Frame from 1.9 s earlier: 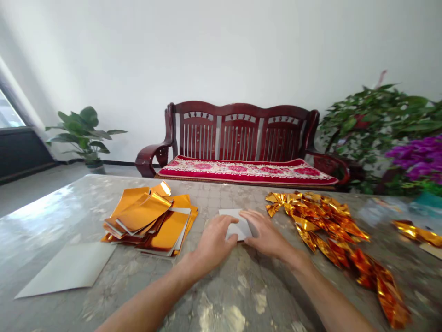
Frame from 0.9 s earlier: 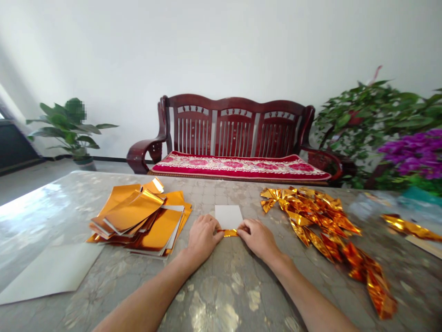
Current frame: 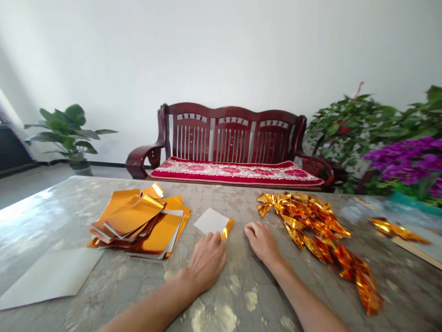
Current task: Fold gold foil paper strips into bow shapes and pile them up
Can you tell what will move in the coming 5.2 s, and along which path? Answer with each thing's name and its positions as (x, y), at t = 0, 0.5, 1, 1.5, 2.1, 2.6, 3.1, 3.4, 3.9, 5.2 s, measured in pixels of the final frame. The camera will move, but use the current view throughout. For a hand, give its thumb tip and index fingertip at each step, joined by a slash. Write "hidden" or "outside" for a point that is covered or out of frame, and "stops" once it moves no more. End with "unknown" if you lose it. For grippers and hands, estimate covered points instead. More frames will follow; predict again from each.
gold foil sheet with white back: (214, 224) (212, 233) (227, 221) (225, 220) (224, 225) stops
left hand: (224, 250)/(224, 250) (228, 253)/(235, 256) (228, 244)/(235, 231) (227, 233)/(227, 232) (221, 234)/(220, 239) (215, 231)/(219, 232) (216, 229)/(217, 229) (215, 229)/(216, 229) (215, 230)/(216, 229) (214, 246)/(217, 244)
right hand: (248, 228)/(246, 231) (231, 234)/(233, 234) (240, 223)/(238, 222) (232, 232)/(231, 232) (232, 236)/(231, 238) (234, 232)/(231, 236) (233, 230)/(232, 234) (233, 229)/(232, 233) (232, 231)/(231, 233) (237, 233)/(236, 225)

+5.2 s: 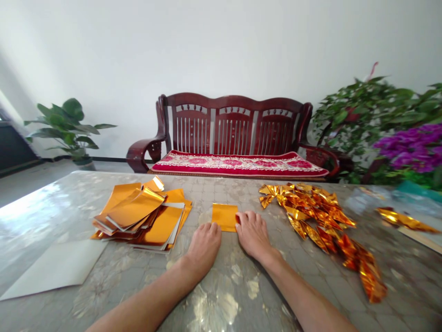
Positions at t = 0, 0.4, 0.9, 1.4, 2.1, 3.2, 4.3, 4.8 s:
gold foil sheet with white back: (225, 218) (222, 216) (217, 225) (224, 232) (217, 245) (229, 216) stops
left hand: (216, 237)/(218, 235) (215, 238)/(219, 234) (229, 246)/(233, 242) (221, 225)/(226, 221) (216, 222)/(214, 222) (224, 225)/(220, 231) (218, 223)/(218, 227) (220, 222)/(215, 227)
right hand: (238, 224)/(238, 216) (244, 221)/(243, 218) (234, 224)/(234, 221) (230, 228)/(231, 224) (227, 231)/(227, 225) (234, 225)/(231, 226) (237, 223)/(236, 226) (237, 219)/(237, 225)

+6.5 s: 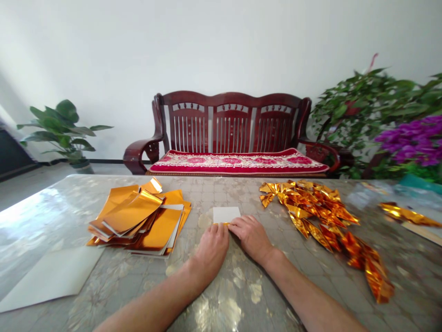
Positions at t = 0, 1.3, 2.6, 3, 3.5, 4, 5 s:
gold foil sheet with white back: (227, 218) (230, 220) (232, 221) (234, 221) (231, 228) (231, 228) (227, 221)
left hand: (221, 238)/(226, 234) (222, 224)/(216, 221) (220, 223)/(225, 224) (228, 232)/(231, 230) (222, 228)/(227, 229) (222, 228)/(224, 230) (222, 221)/(219, 231)
right hand: (230, 231)/(227, 230) (244, 230)/(237, 233) (244, 228)/(230, 223) (244, 226)/(231, 220) (243, 224)/(232, 222) (241, 241)/(233, 224) (236, 217)/(233, 221)

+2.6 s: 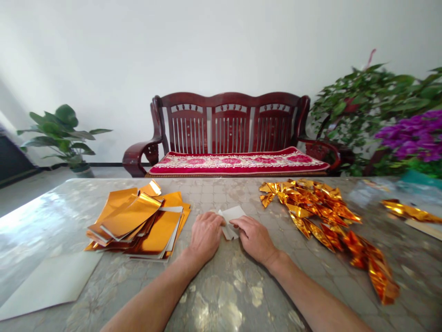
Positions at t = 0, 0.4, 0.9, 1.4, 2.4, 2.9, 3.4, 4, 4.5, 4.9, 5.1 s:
gold foil sheet with white back: (231, 222) (234, 222) (230, 229) (230, 230) (227, 223) (223, 222) stops
left hand: (220, 224)/(224, 226) (228, 233)/(230, 232) (222, 229)/(227, 231) (222, 230)/(224, 231) (221, 222)/(219, 233) (213, 221)/(210, 228) (210, 221)/(208, 227) (210, 220)/(206, 226) (210, 220)/(206, 226) (210, 221)/(205, 220) (211, 221)/(210, 222)
right hand: (244, 229)/(229, 224) (244, 227)/(231, 221) (243, 225)/(232, 223) (241, 243)/(232, 225) (236, 218)/(232, 222) (236, 219)/(235, 223) (234, 219)/(234, 222) (236, 218)/(235, 221) (237, 216)/(236, 219) stops

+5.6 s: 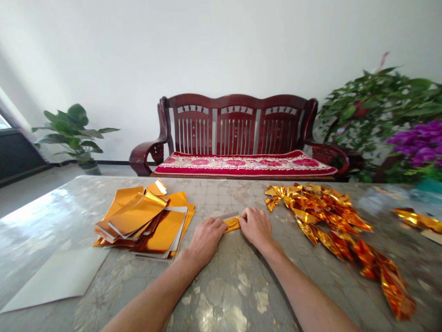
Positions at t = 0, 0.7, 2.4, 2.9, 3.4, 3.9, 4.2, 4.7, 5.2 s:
left hand: (223, 232)/(227, 232) (232, 248)/(228, 229) unknown
right hand: (243, 217)/(244, 218) (234, 218)/(243, 215) (230, 225)/(230, 229) (227, 227)/(229, 228) (231, 221)/(231, 224) stops

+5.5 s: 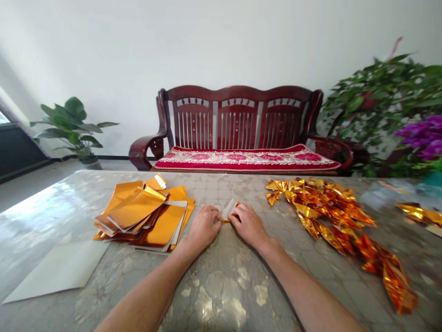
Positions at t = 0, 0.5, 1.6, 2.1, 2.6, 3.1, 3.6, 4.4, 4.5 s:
left hand: (218, 221)/(223, 222) (217, 220)/(222, 220) (220, 218)/(220, 222) (215, 220)/(218, 220) (208, 221)/(222, 219) (216, 224)/(225, 225) (221, 230)/(222, 230) stops

